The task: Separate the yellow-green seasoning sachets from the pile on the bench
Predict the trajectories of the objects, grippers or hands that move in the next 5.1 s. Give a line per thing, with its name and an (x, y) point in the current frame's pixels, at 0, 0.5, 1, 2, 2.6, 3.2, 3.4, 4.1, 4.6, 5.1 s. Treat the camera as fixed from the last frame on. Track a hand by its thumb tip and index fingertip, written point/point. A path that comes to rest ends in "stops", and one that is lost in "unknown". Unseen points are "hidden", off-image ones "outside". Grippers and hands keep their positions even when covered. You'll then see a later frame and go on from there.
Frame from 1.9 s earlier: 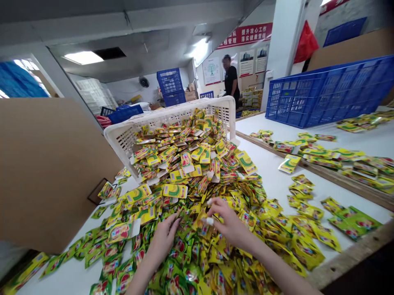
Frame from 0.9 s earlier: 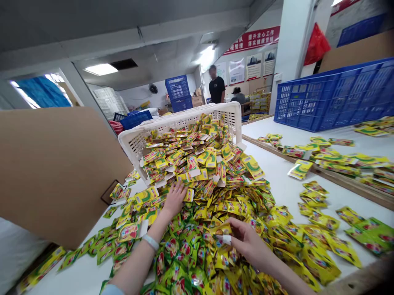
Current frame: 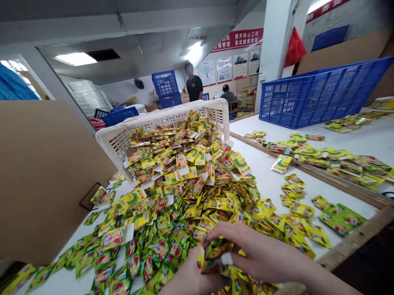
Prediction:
yellow-green carton: (208, 261) (229, 257) hidden hidden hidden hidden hidden hidden hidden hidden
green and yellow sachet bunch: hidden hidden hidden (199, 224) (235, 206) (230, 199) (217, 209) (226, 259) hidden hidden
yellow-green carton: hidden hidden hidden hidden (198, 179) (206, 211) (212, 231) (221, 272) (275, 185) hidden
left hand: (226, 284)/(227, 254) (233, 278)/(226, 224) (183, 209)/(187, 210) (190, 218)/(190, 231) (203, 180)/(203, 178) (214, 222)/(215, 211) (229, 244)/(223, 241) outside/(231, 256) (237, 225)/(234, 209) (232, 206)/(230, 208)
right hand: (231, 253)/(212, 251) (251, 242)/(246, 251) (236, 213)/(231, 202) (206, 213)/(201, 216) (239, 212)/(238, 210) (230, 205)/(230, 198) (222, 211)/(219, 207) (246, 252)/(238, 262) (289, 196)/(280, 191) (250, 199)/(249, 195)

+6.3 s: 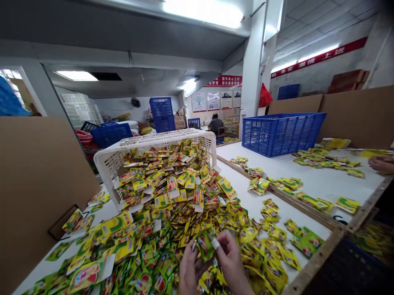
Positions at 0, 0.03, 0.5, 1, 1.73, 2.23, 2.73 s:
green and yellow sachet bunch: (205, 244) (205, 245) (224, 231) (243, 233) hidden hidden hidden
yellow-green carton: hidden hidden (211, 200) (200, 216) outside outside hidden
left hand: (195, 246)/(196, 240) (195, 244)/(197, 239) (201, 211)/(210, 203) (198, 222)/(203, 210) outside outside (154, 289)/(152, 289)
right hand: (212, 240)/(217, 248) (211, 240)/(216, 249) (221, 232)/(220, 232) (239, 233)/(238, 228) outside outside (227, 211)/(227, 205)

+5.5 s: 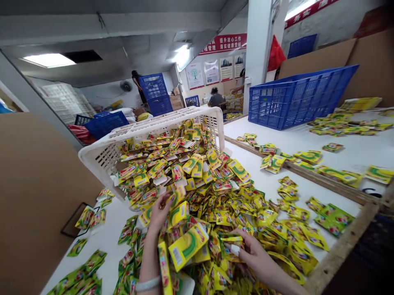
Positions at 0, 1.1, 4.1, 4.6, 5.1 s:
yellow-green carton: hidden hidden outside (295, 163) hidden

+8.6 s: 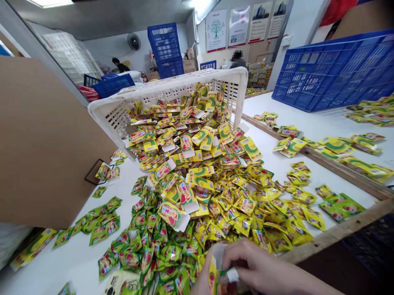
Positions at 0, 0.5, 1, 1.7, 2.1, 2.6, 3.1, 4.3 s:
yellow-green carton: (173, 216) (173, 216) (173, 216) (177, 224) (167, 227) (195, 258) (209, 268) hidden
yellow and green sachet bunch: hidden hidden (205, 245) (216, 231) (229, 211) (202, 242) hidden hidden
left hand: outside/(226, 240) (190, 249)/(184, 242) (184, 241)/(185, 246) (176, 233)/(188, 219) (170, 232)/(171, 224) (213, 265)/(208, 245) (226, 293)/(220, 246) (179, 230)/(170, 217)
right hand: (233, 271)/(223, 275) (216, 218)/(221, 215) (215, 237)/(210, 240) (222, 234)/(215, 234) (231, 216)/(225, 208) (213, 241)/(199, 249) (231, 268)/(214, 280) (235, 211)/(232, 218)

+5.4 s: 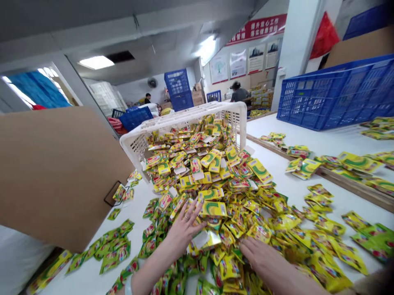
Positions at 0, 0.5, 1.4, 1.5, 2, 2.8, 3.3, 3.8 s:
yellow-green carton: (193, 215) (184, 220) (210, 274) (213, 279) outside hidden hidden hidden
yellow and green sachet bunch: hidden hidden hidden hidden hidden hidden (208, 284) (215, 257)
left hand: (190, 233)/(206, 223) (193, 228)/(184, 204) (231, 291)/(226, 256) outside/(225, 257) outside (205, 288)/(195, 274) (193, 266)/(195, 269) (204, 255)/(208, 259)

